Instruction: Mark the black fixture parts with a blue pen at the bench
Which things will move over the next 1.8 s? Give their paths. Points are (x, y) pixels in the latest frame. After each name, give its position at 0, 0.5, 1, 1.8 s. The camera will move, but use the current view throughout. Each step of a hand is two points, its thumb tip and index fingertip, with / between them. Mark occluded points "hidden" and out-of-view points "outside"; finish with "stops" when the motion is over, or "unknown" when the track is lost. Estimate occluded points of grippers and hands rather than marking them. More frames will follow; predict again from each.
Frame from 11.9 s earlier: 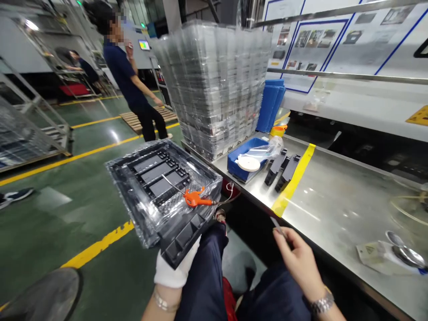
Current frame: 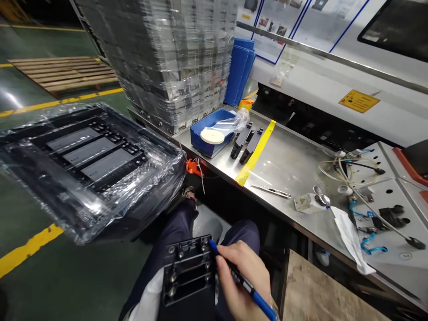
black plastic fixture part: (189, 278) (192, 273) stops
blue marker pen: (242, 280) (234, 279) (229, 278) (213, 267)
right hand: (222, 259)/(217, 249) (216, 261)/(208, 255) (210, 260)/(202, 257) (197, 253)/(190, 250)

